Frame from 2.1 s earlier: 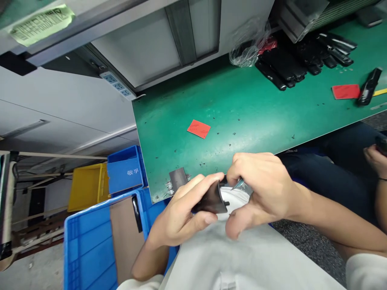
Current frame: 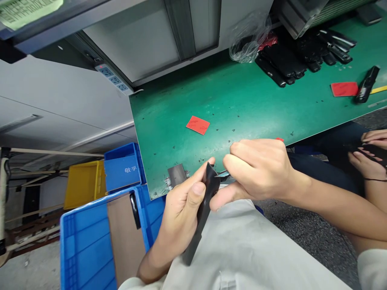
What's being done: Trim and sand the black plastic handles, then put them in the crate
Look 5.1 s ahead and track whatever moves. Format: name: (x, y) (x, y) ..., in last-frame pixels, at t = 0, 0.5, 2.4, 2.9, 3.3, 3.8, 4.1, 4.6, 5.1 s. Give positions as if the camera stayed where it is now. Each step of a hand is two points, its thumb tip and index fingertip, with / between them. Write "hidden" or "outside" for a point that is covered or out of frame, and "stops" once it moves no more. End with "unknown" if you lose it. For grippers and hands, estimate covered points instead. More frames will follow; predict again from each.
black plastic handle: (203, 213) (203, 215) (202, 195) (202, 196) (201, 192) (200, 187) (192, 180) (183, 173) (196, 183)
red-handled trimming knife: (248, 161) (250, 162) (232, 185) (233, 188) (233, 190) (229, 197) (227, 201) (226, 201) (225, 174)
left hand: (199, 180)/(212, 161) (200, 180)/(211, 162) (195, 159)/(203, 145) (199, 157)/(208, 144) unknown
right hand: (204, 199)/(241, 175) (206, 198)/(244, 181) (201, 219)/(222, 199) (199, 224)/(224, 204) (199, 216)/(224, 206) (199, 237)/(222, 212) (197, 252)/(220, 217) (197, 224)/(222, 211) (192, 216)/(219, 186)

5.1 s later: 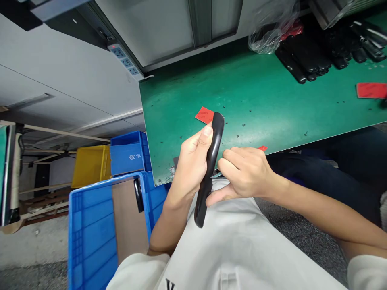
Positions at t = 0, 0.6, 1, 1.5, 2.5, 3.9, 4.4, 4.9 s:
black plastic handle: (209, 170) (215, 167) (223, 158) (230, 145) (232, 153) (172, 166) (176, 164) (178, 170)
red-handled trimming knife: (240, 164) (242, 165) (238, 171) (245, 153) (245, 156) (274, 92) stops
red sanding pad: (205, 116) (205, 116) (205, 116) (205, 116) (205, 116) (203, 116) (174, 202) (186, 192)
left hand: (214, 124)/(225, 124) (220, 122)/(229, 131) (223, 112)/(230, 128) (223, 96)/(230, 102) (225, 103)/(233, 107) (158, 142)/(160, 139) (168, 140)/(174, 137) (173, 147)/(187, 145)
right hand: (202, 202)/(230, 177) (207, 192)/(234, 176) (227, 188)/(237, 172) (247, 145)/(242, 135) (236, 179)/(253, 163) (201, 123)/(206, 111) (183, 184)/(172, 171) (186, 176)/(183, 162)

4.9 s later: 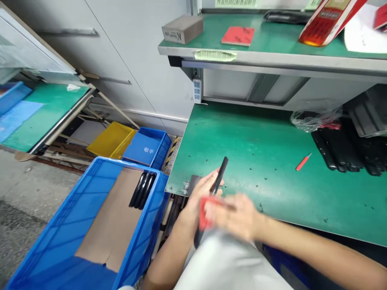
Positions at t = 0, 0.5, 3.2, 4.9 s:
black plastic handle: (213, 191) (258, 206) (305, 247) (220, 225)
red sanding pad: (213, 213) (286, 190) outside (258, 261)
left hand: (222, 172)/(225, 174) (261, 202)/(256, 184) (306, 209)/(314, 203) (201, 190)/(202, 208)
right hand: (223, 201)/(220, 186) (308, 188)/(279, 171) (335, 241)/(314, 215) (275, 240)/(278, 215)

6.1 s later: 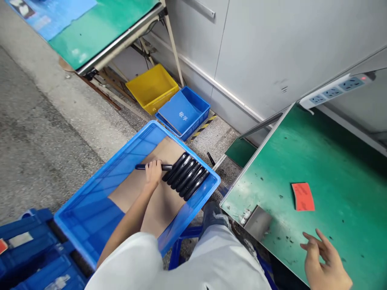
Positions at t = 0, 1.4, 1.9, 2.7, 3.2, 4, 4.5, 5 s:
black plastic handle: (154, 167) hidden hidden hidden hidden hidden hidden (257, 285)
left hand: (166, 166)/(162, 162) outside outside outside outside outside outside outside
right hand: (312, 241)/(317, 230) outside unknown

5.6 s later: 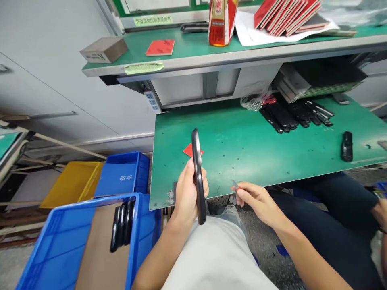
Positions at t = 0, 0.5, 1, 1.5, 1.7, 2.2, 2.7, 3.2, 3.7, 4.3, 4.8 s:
red-handled trimming knife: (241, 192) (231, 204) (234, 188) (236, 206) (225, 215) (237, 223) (247, 206) (249, 199) (257, 202) (254, 193) (256, 197)
black plastic handle: (198, 176) (193, 177) (196, 174) (189, 171) (181, 170) (191, 180) (193, 182) (194, 183) (195, 184) (203, 199) (207, 202)
left hand: (194, 159)/(200, 159) (184, 158)/(197, 155) (189, 156)/(196, 179) (179, 154)/(191, 168) (167, 155)/(181, 167) (200, 192)/(209, 183) (202, 198)/(213, 194) (204, 205)/(215, 198) (202, 203)/(218, 192) (206, 211)/(217, 191) (212, 215)/(218, 193)
right hand: (237, 187)/(230, 185) (199, 255)/(208, 213) (193, 241)/(217, 200) (194, 219)/(222, 218) (195, 217)/(209, 208) (212, 217)/(217, 211) (225, 243)/(227, 210) (215, 242)/(238, 214) (213, 236)/(244, 220) (219, 237)/(235, 198) (221, 239)/(247, 214)

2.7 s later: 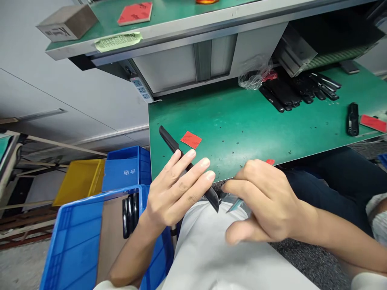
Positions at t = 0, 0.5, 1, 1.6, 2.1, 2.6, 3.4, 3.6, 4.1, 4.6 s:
red-handled trimming knife: (250, 188) (254, 180) (263, 182) (262, 176) (266, 179) (271, 181) (257, 182) (260, 186) (260, 195) (254, 194)
black plastic handle: (189, 168) (190, 168) (192, 169) (201, 184) (206, 186) (211, 189) (209, 197) (210, 197) (213, 198) (218, 202)
left hand: (201, 183)/(211, 178) (203, 190)/(214, 181) (201, 188)/(216, 175) (206, 196)/(216, 174) (212, 200)/(217, 177) (217, 204)/(222, 175) (222, 216)/(232, 184) (223, 217)/(231, 185) (221, 219)/(231, 186) (220, 219)/(232, 189)
right hand: (226, 228)/(227, 193) (216, 227)/(240, 196) (214, 221)/(247, 202) (220, 222)/(237, 180) (222, 224)/(250, 196) (221, 214)/(253, 200) (233, 233)/(245, 197) (235, 236)/(251, 201) (233, 240)/(250, 207) (225, 235)/(242, 205)

